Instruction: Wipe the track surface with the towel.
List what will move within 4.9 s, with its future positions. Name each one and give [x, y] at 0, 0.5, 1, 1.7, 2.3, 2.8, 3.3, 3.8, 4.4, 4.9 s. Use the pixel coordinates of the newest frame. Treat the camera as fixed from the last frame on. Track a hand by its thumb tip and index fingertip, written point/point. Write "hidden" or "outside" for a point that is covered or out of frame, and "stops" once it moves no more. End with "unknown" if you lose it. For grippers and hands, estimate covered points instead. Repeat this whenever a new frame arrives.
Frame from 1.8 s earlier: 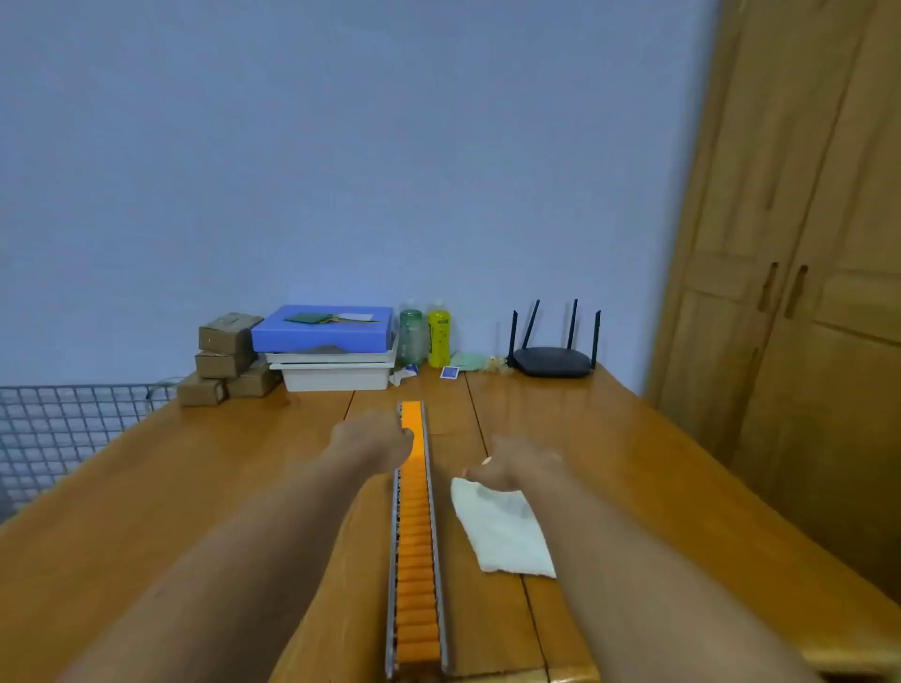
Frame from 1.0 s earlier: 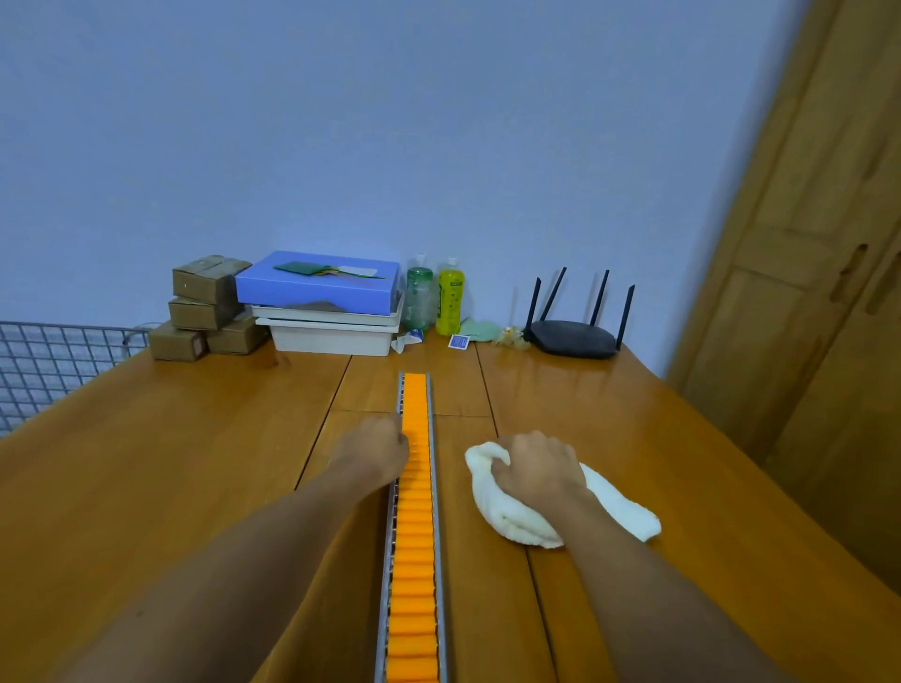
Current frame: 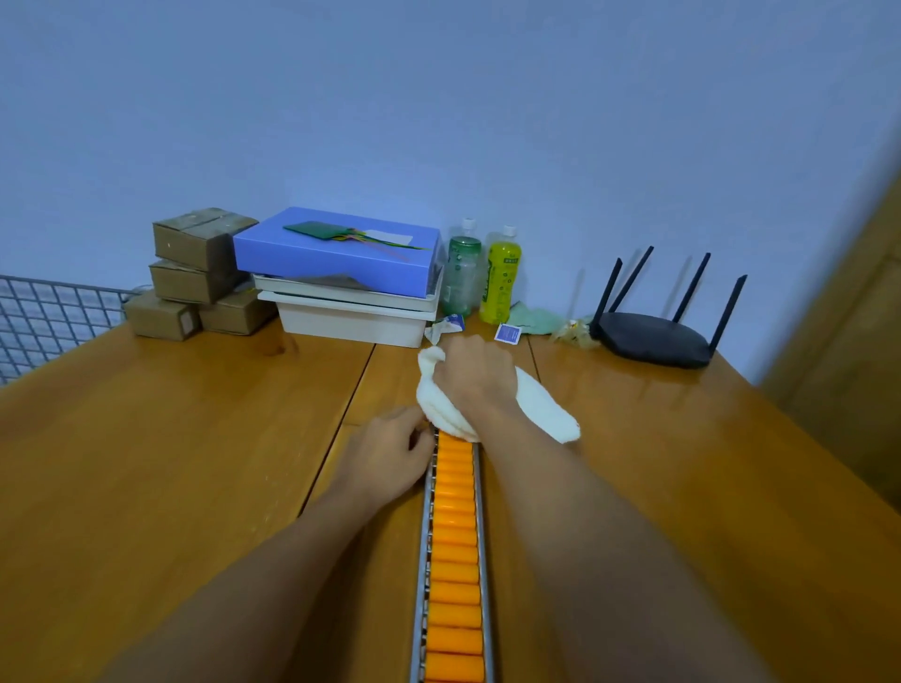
white towel: [489, 400] [492, 412] [550, 425] [496, 457] [554, 472] [508, 494] [513, 551] [578, 568] [556, 635] outside
left hand: [430, 427]/[428, 440] [435, 427]/[435, 427] [435, 425]/[441, 425] [429, 439]/[418, 456] [431, 428]/[435, 435] [404, 461]/[410, 476] [420, 489]/[423, 514] [429, 497]/[426, 511] [417, 575]/[417, 590] [416, 604]/[415, 632]
right hand: [449, 360]/[448, 355] [457, 372]/[461, 374] [513, 375]/[518, 387] [455, 406]/[455, 407] [497, 423]/[496, 425] [455, 422]/[457, 422] [455, 465]/[458, 461] [510, 491]/[503, 489] [481, 499]/[481, 495] [469, 583]/[468, 564]

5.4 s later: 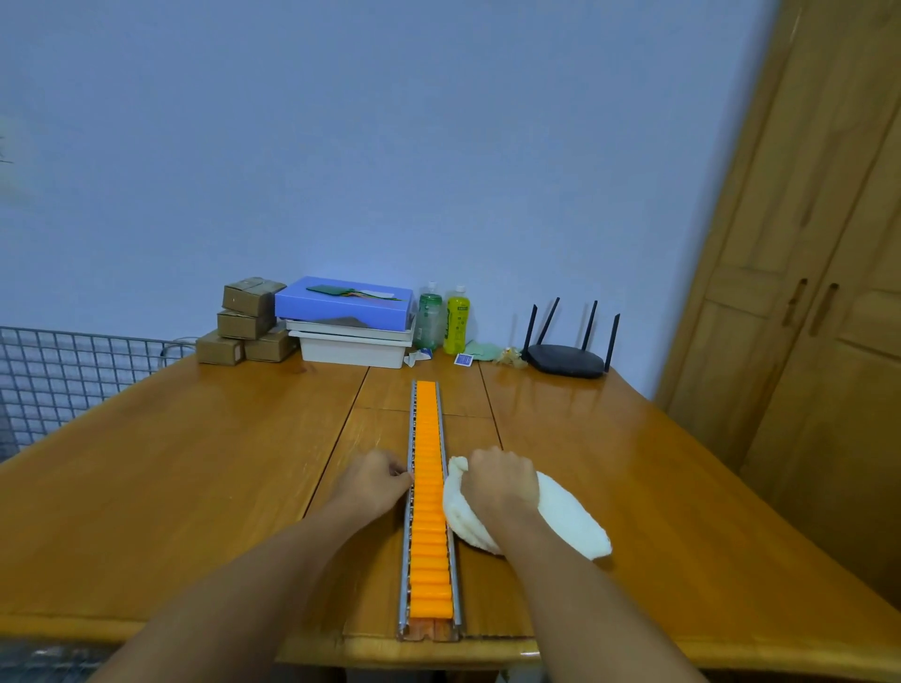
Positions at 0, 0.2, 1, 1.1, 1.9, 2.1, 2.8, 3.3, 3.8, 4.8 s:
white towel: [520, 511] [521, 507] [481, 540] [493, 543] [525, 548] [498, 557] [518, 579] [550, 592] [576, 526] [554, 520]
left hand: [412, 471]/[411, 475] [411, 480]/[410, 483] [396, 523]/[402, 540] [403, 524]/[411, 531] [411, 535]/[406, 554] [397, 549]/[386, 584] [406, 553]/[399, 577] [408, 556]/[401, 568] [399, 544]/[396, 557] [407, 469]/[408, 477]
right hand: [478, 466]/[480, 480] [482, 462]/[482, 476] [432, 503]/[430, 498] [444, 509]/[441, 505] [472, 515]/[471, 520] [442, 523]/[443, 525] [456, 559]/[454, 554] [489, 567]/[499, 587] [526, 482]/[526, 465] [497, 474]/[510, 461]

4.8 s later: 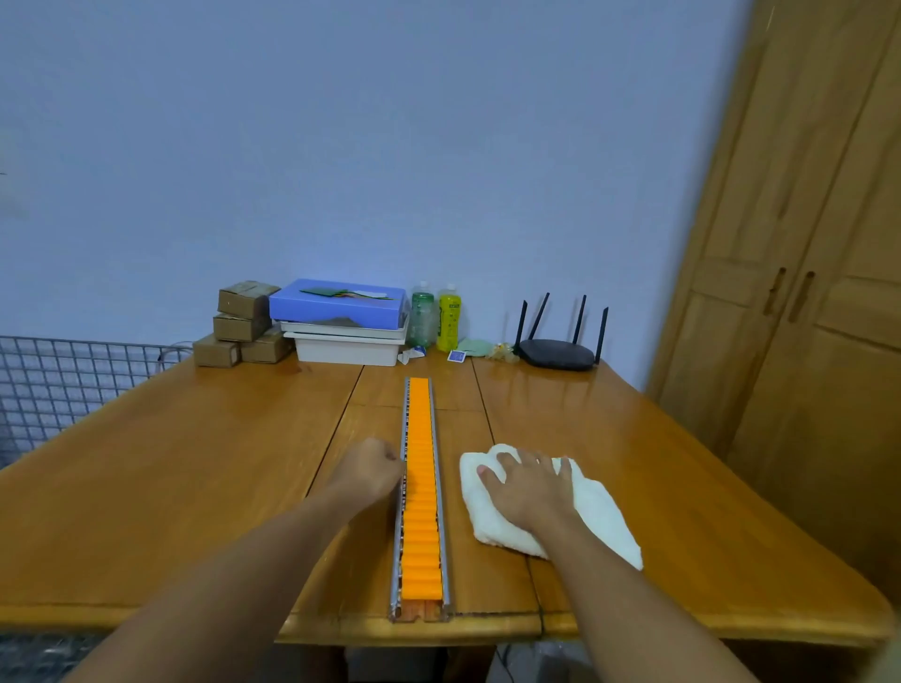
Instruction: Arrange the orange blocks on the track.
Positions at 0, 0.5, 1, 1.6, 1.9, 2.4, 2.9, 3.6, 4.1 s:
white towel: [545, 507] [521, 504] stops
left hand: [400, 461]/[401, 469] [399, 426]/[401, 433] [399, 402]/[399, 400] [403, 396]/[403, 393] [406, 394]/[401, 387] [425, 376]/[420, 370] [422, 383]/[421, 375] [424, 392]/[420, 384] [424, 403]/[418, 396]
right hand: [486, 463]/[499, 451] [462, 394]/[466, 397] [431, 381]/[436, 383] [415, 375]/[425, 377] [417, 376]/[427, 379] [462, 376]/[465, 388] [468, 383]/[472, 391] [479, 387]/[484, 394] [483, 385]/[489, 392]

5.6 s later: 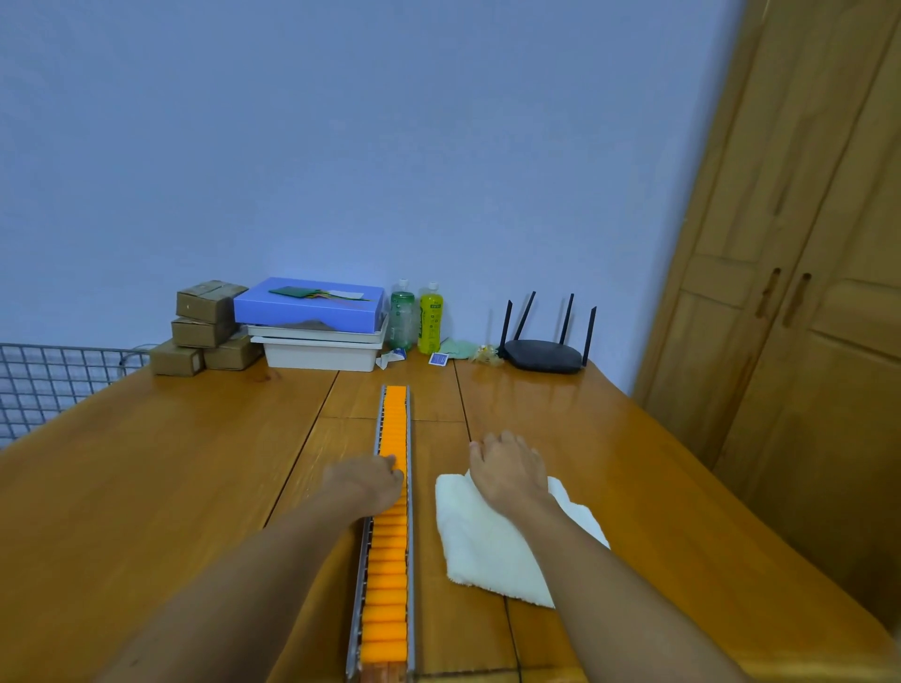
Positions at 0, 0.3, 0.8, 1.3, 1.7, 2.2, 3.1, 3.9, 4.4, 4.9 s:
left hand: [399, 468]/[391, 450] [398, 484]/[389, 463] [395, 514]/[386, 490] [395, 552]/[383, 529] [392, 583]/[381, 555] [390, 640]/[380, 601] outside/[379, 651] [357, 608]/[344, 616] [355, 558]/[344, 575] [354, 508]/[346, 514]
right hand: [479, 438]/[486, 449] [483, 453]/[490, 462] [485, 477]/[493, 476] [484, 509]/[495, 502] [498, 531]/[508, 523] [478, 537]/[488, 519] [502, 592]/[516, 550] [473, 562]/[497, 528] [455, 520]/[489, 492] [463, 504]/[477, 484]

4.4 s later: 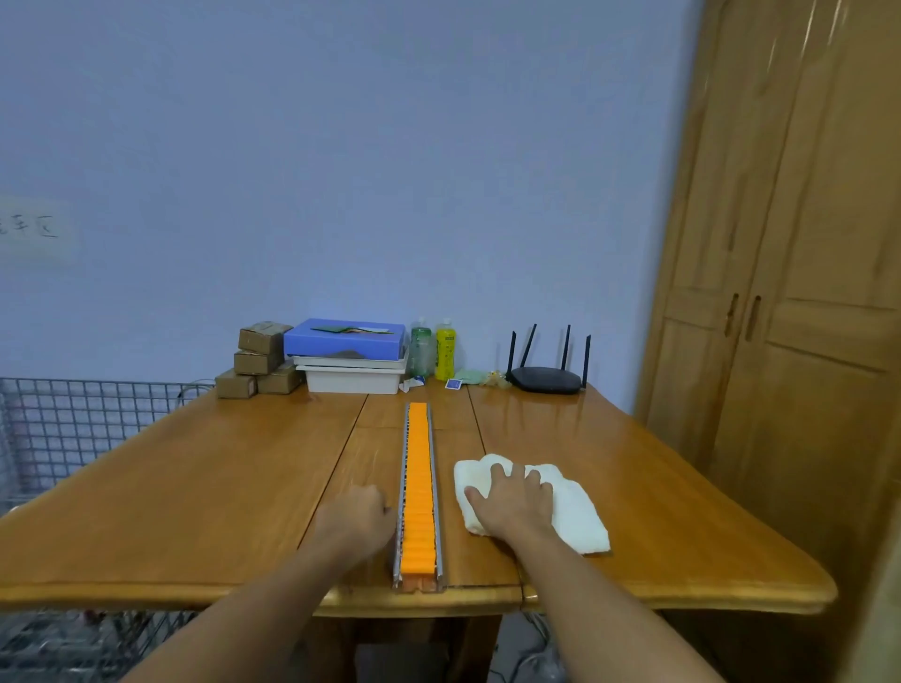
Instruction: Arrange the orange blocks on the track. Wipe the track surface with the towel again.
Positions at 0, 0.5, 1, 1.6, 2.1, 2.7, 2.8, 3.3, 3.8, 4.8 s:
white towel: [528, 504] [528, 505] [521, 486] [479, 416] [436, 410] [439, 417] [442, 420] [474, 422] [445, 435] [459, 437]
left hand: [395, 507]/[388, 521] [391, 481]/[385, 486] [396, 453]/[391, 460] [408, 421]/[405, 422] [403, 424]/[403, 434] [405, 421]/[406, 429] [406, 421]/[406, 431] [403, 423]/[405, 434] [405, 430]/[400, 437] [401, 433]/[406, 433]
right hand: [470, 484]/[497, 468] [477, 479]/[487, 467] [477, 449]/[482, 451] [447, 387]/[453, 393] [409, 392]/[410, 390] [414, 396]/[417, 396] [418, 396]/[421, 398] [446, 397]/[448, 399] [419, 408]/[421, 408] [426, 410]/[428, 409]

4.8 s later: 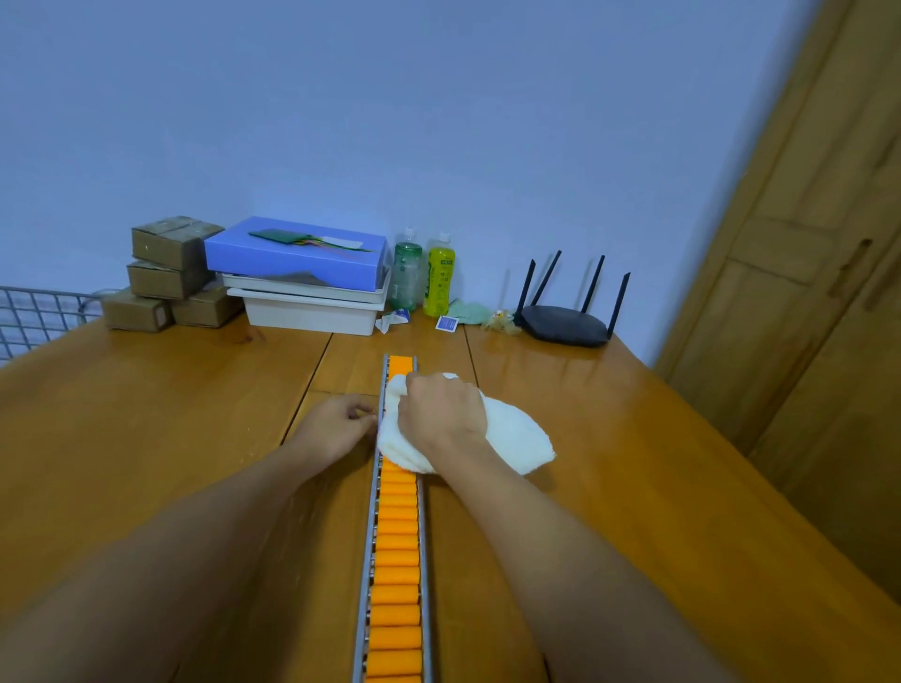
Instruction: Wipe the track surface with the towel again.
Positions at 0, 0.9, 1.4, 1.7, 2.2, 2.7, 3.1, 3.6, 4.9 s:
white towel: [460, 430] [493, 490] [461, 520] [467, 551] [494, 590] [503, 635] outside outside [560, 547]
left hand: [374, 414]/[381, 411] [375, 455]/[375, 454] [364, 505]/[371, 509] [355, 519]/[359, 522] [370, 540]/[367, 542] [361, 597]/[365, 600] [349, 670]/outside [370, 674]/[358, 664] [335, 532]/[347, 524]
right hand: [414, 389]/[416, 384] [439, 446]/[444, 439] [393, 465]/[405, 450] [388, 496]/[405, 476] [416, 531]/[431, 512] [412, 562]/[430, 538] [385, 634]/[405, 601] [461, 662]/[478, 656] [489, 484]/[489, 479]

